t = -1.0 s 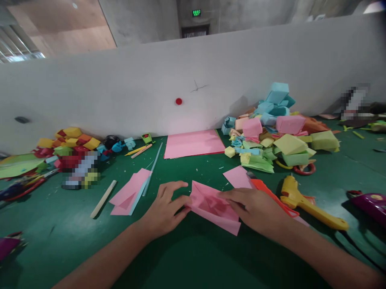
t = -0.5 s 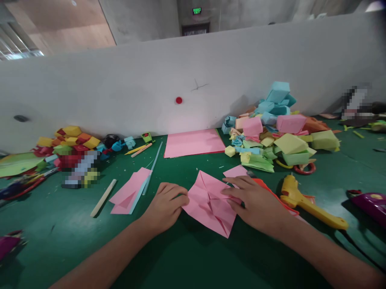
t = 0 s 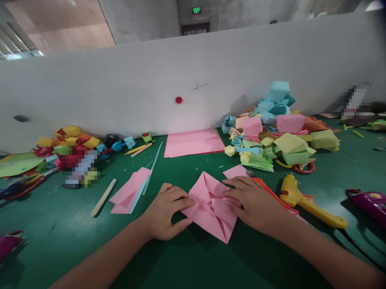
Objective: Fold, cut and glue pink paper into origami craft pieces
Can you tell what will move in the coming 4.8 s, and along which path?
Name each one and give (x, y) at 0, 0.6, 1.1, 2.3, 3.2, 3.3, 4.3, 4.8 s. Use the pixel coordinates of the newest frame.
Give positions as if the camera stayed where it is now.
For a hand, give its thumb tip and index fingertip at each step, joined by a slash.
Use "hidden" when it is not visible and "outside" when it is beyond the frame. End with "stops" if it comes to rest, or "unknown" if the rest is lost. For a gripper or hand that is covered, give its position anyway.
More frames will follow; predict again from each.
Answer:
folded pink origami paper: (212, 206) (212, 216) (205, 213) (198, 208) (203, 200) (203, 200) (204, 189) (204, 191)
left hand: (190, 217)/(196, 205) (203, 218)/(205, 222) (184, 229)/(180, 235) (208, 252)/(214, 234) (199, 232)/(207, 210) (199, 231)/(206, 209) (184, 205)/(196, 195) (180, 196)/(188, 187)
right hand: (228, 200)/(221, 197) (221, 204)/(222, 210) (237, 187)/(237, 193) (215, 280)/(215, 283) (231, 202)/(225, 199) (230, 202)/(225, 200) (226, 202)/(216, 200) (226, 190)/(217, 185)

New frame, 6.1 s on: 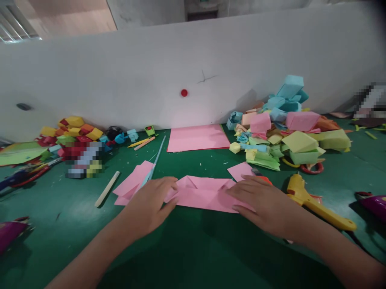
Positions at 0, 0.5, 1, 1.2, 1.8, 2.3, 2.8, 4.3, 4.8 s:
folded pink origami paper: (204, 194) (215, 201) (211, 204) (210, 204) (203, 198) (206, 193) (205, 193) (206, 187) (204, 189)
left hand: (178, 198)/(179, 190) (183, 202)/(193, 196) (173, 184)/(182, 190) (179, 198)/(196, 200) (203, 223)/(201, 216) (209, 237)/(205, 207) (198, 220)/(210, 213) (201, 228)/(207, 200) (176, 214)/(187, 201)
right hand: (234, 206)/(223, 195) (236, 215)/(228, 219) (248, 200)/(219, 191) (246, 199)/(214, 193) (223, 223)/(215, 220) (223, 219)/(210, 208) (224, 217)/(210, 210) (213, 231)/(206, 199) (234, 236)/(222, 199)

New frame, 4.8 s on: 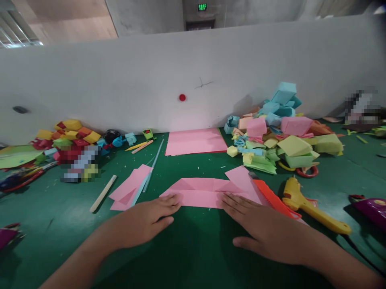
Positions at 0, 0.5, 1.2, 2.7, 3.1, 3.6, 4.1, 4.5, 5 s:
folded pink origami paper: (202, 193) (202, 193) (221, 218) (231, 224) (225, 223) (227, 225) (227, 225) (227, 227) (239, 226)
left hand: (174, 220)/(185, 206) (172, 202)/(182, 181) (174, 205)/(185, 217) (213, 169)/(215, 160) (225, 182)/(230, 172) (217, 184)/(228, 163) (221, 189)/(231, 170) (219, 185)/(232, 175) (227, 193)/(204, 190)
right hand: (232, 242)/(220, 203) (230, 222)/(214, 191) (238, 190)/(230, 183) (231, 186)/(224, 187) (230, 184)/(229, 189) (231, 184)/(235, 184) (228, 189)/(225, 185) (230, 190)/(228, 192) (237, 184)/(240, 190)

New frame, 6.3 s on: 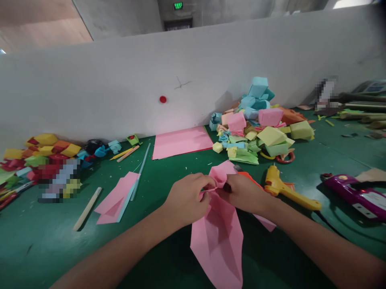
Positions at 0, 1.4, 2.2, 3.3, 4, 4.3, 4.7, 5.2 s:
folded pink origami paper: (218, 228) (221, 232) (220, 237) (211, 241) (205, 233) (222, 226) (216, 240) (209, 234)
left hand: (206, 193)/(215, 190) (213, 195)/(206, 186) (201, 197)/(207, 200) (202, 202)/(201, 205) (198, 196)/(199, 197) (217, 226)/(217, 217) (211, 224)/(215, 224) (204, 193)/(208, 194)
right hand: (219, 191)/(225, 195) (219, 195)/(215, 195) (219, 199)/(211, 197) (222, 199)/(218, 202) (218, 194)/(221, 198) (216, 191)/(220, 197) (218, 192)/(219, 196) (225, 194)/(226, 198)

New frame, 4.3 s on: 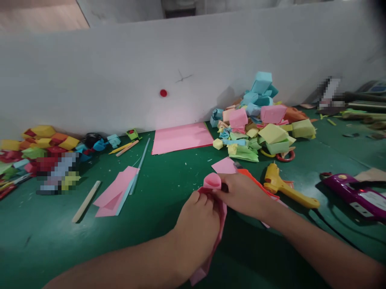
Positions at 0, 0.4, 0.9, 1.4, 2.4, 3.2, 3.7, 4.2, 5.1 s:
folded pink origami paper: (220, 222) (213, 235) (206, 229) (205, 230) (210, 237) (211, 242) (214, 237) (208, 235) (211, 229)
left hand: (215, 221)/(215, 213) (209, 219)/(213, 219) (202, 189)/(206, 189) (195, 189)/(210, 194) (196, 193)/(198, 201) (198, 199)/(200, 204) (199, 202)/(200, 200) (194, 194)/(196, 202) (199, 184)/(198, 185)
right hand: (215, 187)/(218, 193) (217, 188)/(217, 192) (224, 190)/(225, 194) (225, 191)/(217, 193) (217, 194)/(213, 194) (218, 197)/(219, 202) unknown

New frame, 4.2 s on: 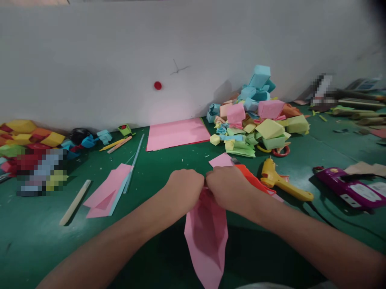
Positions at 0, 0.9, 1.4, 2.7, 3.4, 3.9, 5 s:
folded pink origami paper: (207, 232) (209, 226) (211, 218) (205, 201) (200, 195) (200, 198) (205, 188)
left hand: (192, 191)/(194, 199) (197, 181)/(196, 182) (180, 208)/(195, 172) (193, 189)/(188, 190) (189, 179)/(182, 171) (185, 186)/(186, 182) (189, 166)/(187, 169)
right hand: (212, 189)/(214, 192) (211, 180)/(207, 184) (204, 184)/(190, 167) (222, 198)/(255, 206) (215, 182)/(215, 187) (211, 181)/(204, 185) (212, 177)/(200, 180)

